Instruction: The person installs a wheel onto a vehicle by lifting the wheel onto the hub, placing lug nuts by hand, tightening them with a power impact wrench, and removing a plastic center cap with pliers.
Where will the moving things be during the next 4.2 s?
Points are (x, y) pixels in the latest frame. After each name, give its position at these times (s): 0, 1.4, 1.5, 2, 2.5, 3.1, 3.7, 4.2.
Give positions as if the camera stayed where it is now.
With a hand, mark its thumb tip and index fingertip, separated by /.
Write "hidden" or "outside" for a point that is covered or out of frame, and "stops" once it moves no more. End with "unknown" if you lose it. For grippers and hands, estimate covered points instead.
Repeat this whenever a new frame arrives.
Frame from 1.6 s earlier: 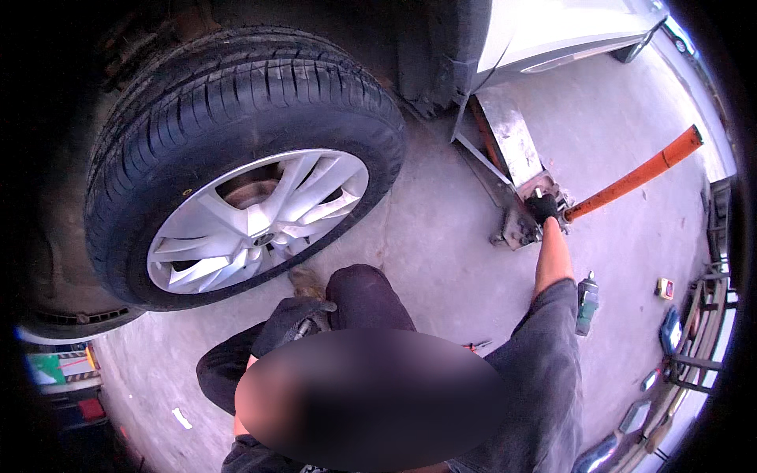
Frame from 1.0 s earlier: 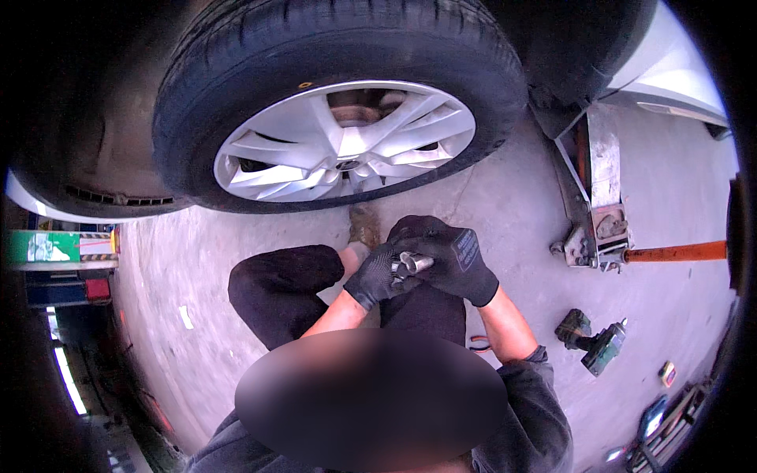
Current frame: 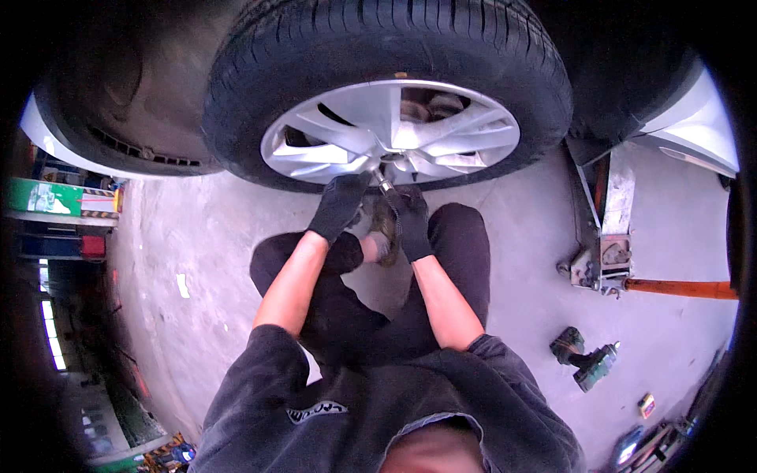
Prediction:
chrome deep socket: (384, 183) (375, 175) (369, 176) (368, 177) (373, 175) (366, 176) (370, 170) (399, 198)
handful of chrome lug nuts: hidden (324, 182) (321, 183) (313, 188) (320, 189) (317, 190) (332, 200) (379, 197)
left hand: (365, 185)/(366, 190) (336, 178)/(343, 171) (334, 178)/(341, 170) (327, 185)/(338, 175) (329, 179)/(337, 181) (325, 176)/(334, 171) (326, 188)/(330, 188) (381, 182)/(385, 183)
right hand: (389, 197)/(390, 193) (367, 186)/(371, 186) (359, 185)/(368, 189) (374, 183)/(360, 187) (368, 180)/(359, 188) (371, 177)/(359, 187) (371, 171)/(361, 174) (404, 212)/(400, 225)

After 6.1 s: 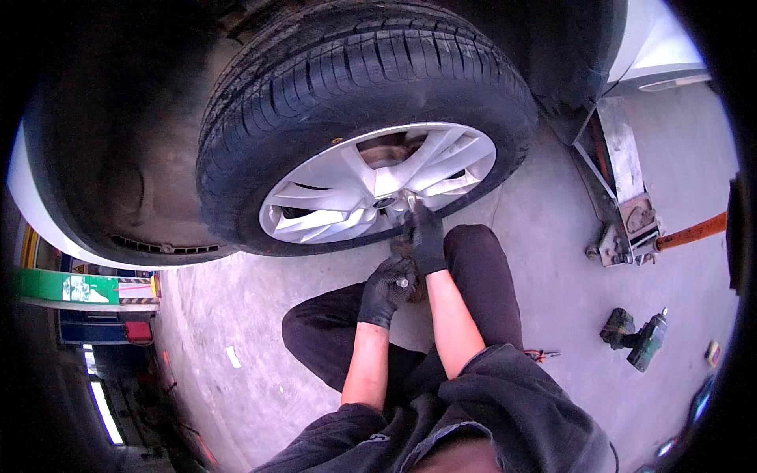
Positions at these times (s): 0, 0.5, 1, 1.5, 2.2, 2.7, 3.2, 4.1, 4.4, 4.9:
chrome deep socket: (412, 203) (412, 202) (412, 202) (405, 203) (382, 230) (360, 216) (352, 221) (361, 217) (359, 216) (345, 217)
handful of chrome lug nuts: (402, 283) (396, 272) (385, 256) (382, 257) (369, 221) hidden hidden hidden hidden hidden
left hand: (401, 273)/(404, 257) (401, 276)/(402, 259) (378, 253)/(387, 246) (377, 253)/(385, 245) (385, 224)/(382, 213) (338, 227)/(349, 227) (288, 223)/(301, 221) (301, 214)/(312, 210) (300, 213)/(312, 209) (351, 227)/(357, 213)
right hand: (407, 226)/(411, 201) (406, 218)/(415, 203) (409, 224)/(410, 202) (411, 204)/(402, 214) (399, 241)/(395, 249) (352, 229)/(360, 220) (354, 229)/(343, 246) (353, 226)/(354, 231) (353, 225)/(347, 231) (462, 231)/(463, 223)

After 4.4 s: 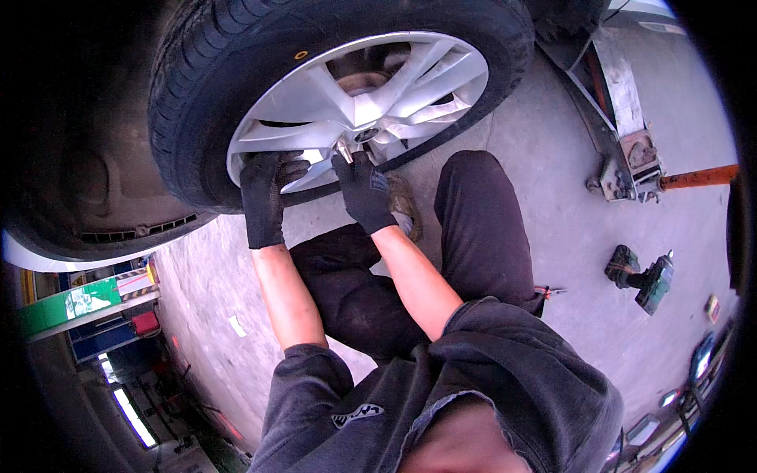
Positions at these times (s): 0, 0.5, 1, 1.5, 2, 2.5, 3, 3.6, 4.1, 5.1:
chrome deep socket: (345, 153) (329, 156) (411, 194) (443, 141) (398, 149) (388, 148) (388, 144) (366, 142) (409, 122) (411, 127)
green cordless impact wrench: (646, 280) (646, 280) (651, 270) (522, 204) (440, 208) (415, 189) (419, 186) (408, 211) (384, 202) (376, 213)
left hand: (277, 156)/(291, 150) (337, 166)/(342, 150) (420, 180)/(414, 152) (448, 131)/(443, 123) (417, 154)/(417, 154) (403, 154)/(400, 150) (398, 147)/(394, 153) (384, 160)/(385, 162) (400, 140)/(414, 145) (388, 153)/(402, 150)
right hand: (339, 162)/(334, 170) (460, 160)/(460, 151) (640, 261)/(644, 258) (505, 221)/(506, 193) (457, 200)/(453, 175) (433, 188)/(424, 164) (431, 187)/(424, 160) (426, 192)/(417, 182) (488, 157)/(460, 155) (480, 176)/(462, 177)

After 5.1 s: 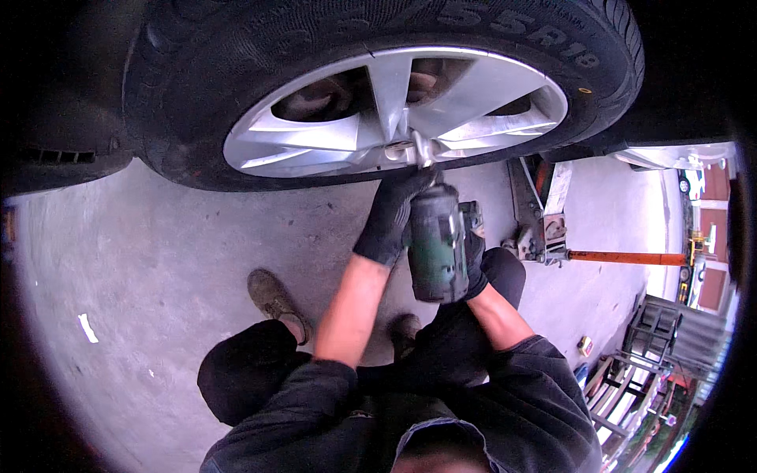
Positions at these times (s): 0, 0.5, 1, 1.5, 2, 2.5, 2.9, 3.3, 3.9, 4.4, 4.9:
chrome deep socket: (423, 151) (370, 168) (367, 174) (357, 164) (366, 166) (406, 149) (401, 148) (398, 146) (361, 146) (345, 154) (352, 145)
green cordless impact wrench: (439, 242) (391, 235) (375, 238) (366, 228) (394, 240) (414, 225) (406, 215) (399, 205) (377, 224) (356, 226) (361, 215)
left hand: (422, 173)/(433, 176) (367, 180)/(382, 184) (366, 168)/(373, 167) (368, 162)/(377, 173) (390, 185)/(398, 189) (418, 164)/(421, 169) (414, 158)/(413, 158) (421, 145)/(421, 151) (369, 159)/(383, 164) (349, 158)/(362, 162) (377, 154)/(391, 165)
right hand: (453, 220)/(433, 216) (423, 215)/(396, 204) (402, 224)/(379, 213) (378, 212)/(360, 202) (398, 236)/(378, 226) (420, 215)/(398, 197) (416, 201)/(399, 186) (417, 197)/(396, 183) (381, 216)/(369, 203) (364, 217)/(356, 201) (355, 215)/(348, 200)

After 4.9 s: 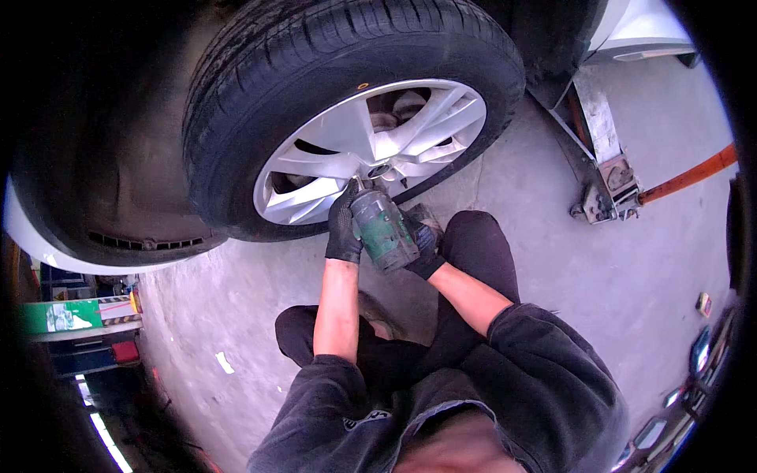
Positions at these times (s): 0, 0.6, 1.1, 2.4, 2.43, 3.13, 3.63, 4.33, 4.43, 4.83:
chrome deep socket: (357, 183) (387, 166) (382, 174) (395, 170) (397, 170) (394, 183) (396, 178) (374, 193) (361, 192) (366, 196)
green cordless impact wrench: (384, 231) (412, 215) (409, 227) (422, 220) (422, 221) (433, 234) (422, 224) (405, 236) (397, 236) (391, 244)
left hand: (357, 187)/(374, 189) (379, 166)/(391, 166) (380, 182)/(394, 178) (405, 172)/(406, 171) (404, 173)/(405, 172) (399, 194)/(408, 195) (399, 181)/(399, 181) (370, 201)/(379, 202) (365, 200)/(372, 207) (373, 211)/(376, 206)
right hand: (393, 230)/(387, 221) (426, 202)/(402, 198) (411, 217)/(390, 208) (437, 203)/(414, 198) (437, 203)/(414, 198) (440, 231)/(434, 219) (427, 221)/(423, 202) (413, 235)/(405, 212) (404, 232)/(397, 211) (395, 234)/(379, 233)

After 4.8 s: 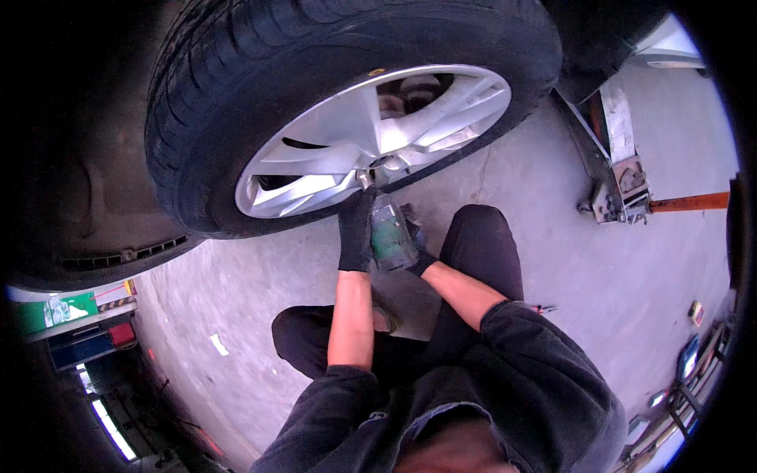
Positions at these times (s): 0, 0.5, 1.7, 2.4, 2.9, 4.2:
chrome deep socket: (365, 181) (364, 178) (354, 178) (377, 164) (390, 160) (569, 145)
green cordless impact wrench: (392, 234) (392, 230) (383, 238) (404, 226) (412, 218) (537, 186)
left hand: (373, 200)/(377, 193) (363, 190)/(376, 189) (350, 194)/(367, 193) (384, 173)/(394, 170) (377, 162)/(383, 156) (550, 154)/(553, 151)
right hand: (395, 222)/(378, 220) (403, 230)/(397, 203) (398, 242)/(395, 213) (375, 241)/(373, 214) (430, 201)/(406, 197) (618, 229)/(625, 221)

